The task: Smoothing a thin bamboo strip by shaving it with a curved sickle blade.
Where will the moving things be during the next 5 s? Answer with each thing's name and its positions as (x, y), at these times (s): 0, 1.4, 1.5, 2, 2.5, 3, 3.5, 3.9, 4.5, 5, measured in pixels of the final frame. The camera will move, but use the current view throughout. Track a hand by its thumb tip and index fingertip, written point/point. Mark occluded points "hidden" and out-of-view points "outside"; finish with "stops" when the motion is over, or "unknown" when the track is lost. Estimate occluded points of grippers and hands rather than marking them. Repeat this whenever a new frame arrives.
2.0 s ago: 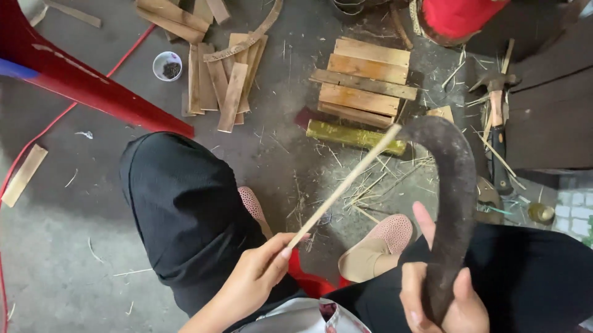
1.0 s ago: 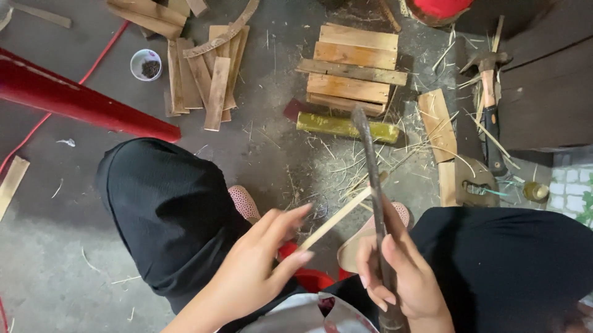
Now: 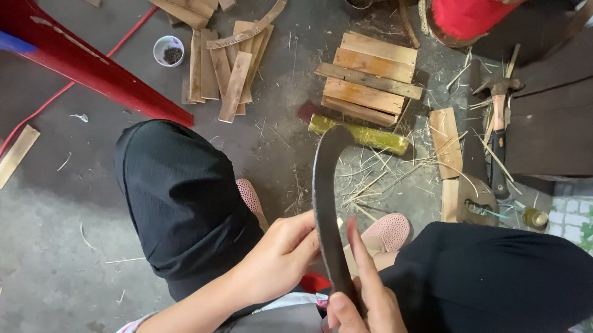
thin bamboo strip: (337, 224) (327, 219) (326, 220) (323, 211) (320, 198) (325, 205) (332, 211) (337, 215) stops
curved sickle blade: (334, 254) (371, 248) (350, 244) (397, 238) (378, 239) (367, 242) (357, 241) stops
left hand: (326, 236)/(333, 249) (320, 218)/(315, 244) (320, 219)/(320, 243) (316, 209)/(328, 226) (315, 204)/(319, 208) (324, 212)/(322, 216) (327, 218)/(326, 231) (331, 212)/(332, 231) (335, 213)/(333, 220) (332, 222)/(328, 236)
right hand: (338, 294)/(355, 228) (376, 280)/(371, 217) (360, 284)/(351, 221) (405, 241)/(384, 198) (364, 252)/(365, 206) (378, 249)/(352, 212) (360, 238)/(342, 202) (361, 247)/(338, 208) (364, 245)/(346, 206) (358, 258)/(359, 208)

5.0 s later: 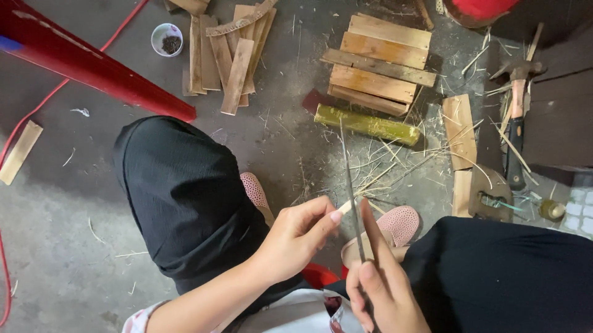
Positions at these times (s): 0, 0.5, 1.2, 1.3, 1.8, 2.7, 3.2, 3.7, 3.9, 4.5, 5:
thin bamboo strip: (343, 209) (312, 258) (309, 271) (307, 270) (307, 271) (321, 253) (307, 266) (304, 253) (302, 248) (331, 246) (327, 249)
curved sickle blade: (359, 240) (341, 249) (332, 258) (329, 255) (327, 256) (339, 261) (330, 262) (323, 256) (474, 228) (329, 263) (318, 265)
left hand: (336, 219)/(332, 234) (333, 231)/(336, 246) (328, 240)/(319, 263) (325, 239)/(318, 264) (323, 243)/(315, 266) (325, 240)/(326, 259) (322, 243)/(333, 260) (319, 264)/(316, 284) (299, 252)/(296, 276) (321, 254)/(326, 272) (313, 257)/(311, 276)
right hand: (364, 260)/(365, 204) (343, 279)/(359, 215) (334, 281)/(354, 225) (331, 280)/(352, 225) (329, 280)/(347, 228) (349, 301)/(360, 234) (337, 299)/(346, 236) (344, 279)/(357, 235) (455, 239)/(477, 198) (339, 307)/(352, 242) (325, 305)/(339, 246)

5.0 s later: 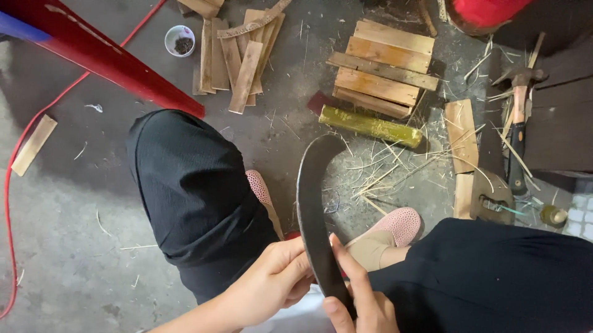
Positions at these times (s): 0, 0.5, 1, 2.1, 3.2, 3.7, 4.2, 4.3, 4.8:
thin bamboo strip: (331, 246) (327, 248) (324, 243) (336, 291) (170, 158) (384, 185) (369, 183) (366, 182) (335, 74)
curved sickle blade: (322, 263) (409, 242) (337, 254) (401, 211) (425, 241) (403, 241) (391, 238) (389, 236) (412, 239)
left hand: (317, 254)/(315, 273) (319, 254)/(310, 264) (320, 250)/(314, 258) (320, 278)/(319, 293) (378, 289)/(374, 290) (381, 308)/(396, 300) (360, 182)/(363, 166) (363, 171)/(366, 151) (339, 65)/(334, 33)
right hand: (329, 301)/(343, 245) (409, 269)/(409, 216) (352, 297)/(345, 239) (395, 250)/(410, 211) (419, 257)/(414, 208) (380, 259)/(388, 207) (368, 266)/(375, 206) (374, 259)/(383, 203) (396, 238)/(400, 202)

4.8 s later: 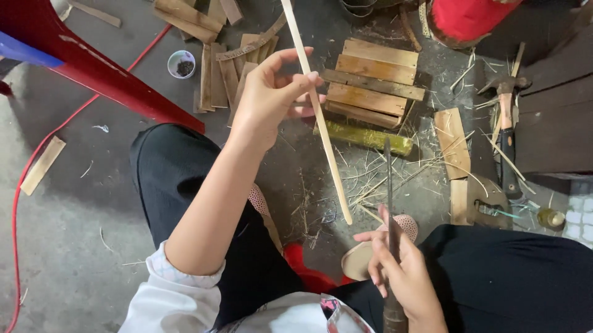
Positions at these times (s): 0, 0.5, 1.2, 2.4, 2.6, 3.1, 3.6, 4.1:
thin bamboo strip: (311, 88) (323, 96) (332, 91) (308, 86) (290, 86) (291, 84) (284, 89) (269, 162)
curved sickle blade: (392, 240) (390, 241) (367, 241) (391, 240) (393, 244) (362, 259) (371, 249) (364, 253)
left hand: (314, 80)/(309, 53) (328, 105)/(328, 84) (341, 132)/(338, 108) (323, 123)/(309, 100) (308, 117)/(291, 95) (310, 108)/(290, 84) (294, 125)/(286, 107) (263, 213)/(265, 192)
right hand: (377, 239)/(380, 205) (372, 244)/(379, 211) (347, 256)/(357, 217) (382, 230)/(377, 199) (366, 248)/(365, 203) (326, 272)/(328, 217) (350, 250)/(339, 212) (388, 248)/(347, 202)

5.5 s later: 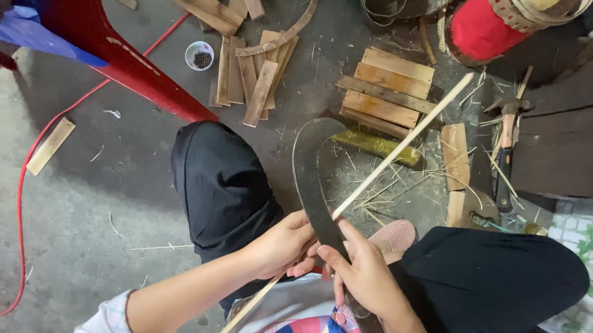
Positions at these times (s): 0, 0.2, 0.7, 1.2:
thin bamboo strip: (345, 205) (330, 213) (325, 217) (331, 221)
curved sickle blade: (327, 233) (322, 237) (316, 250) (318, 250)
left hand: (320, 224)/(329, 233) (316, 217)/(316, 239) (312, 224)/(312, 245) (314, 237)/(317, 256)
right hand: (322, 249)/(322, 220) (322, 249)/(319, 214) (318, 267)/(328, 231) (321, 283)/(333, 238)

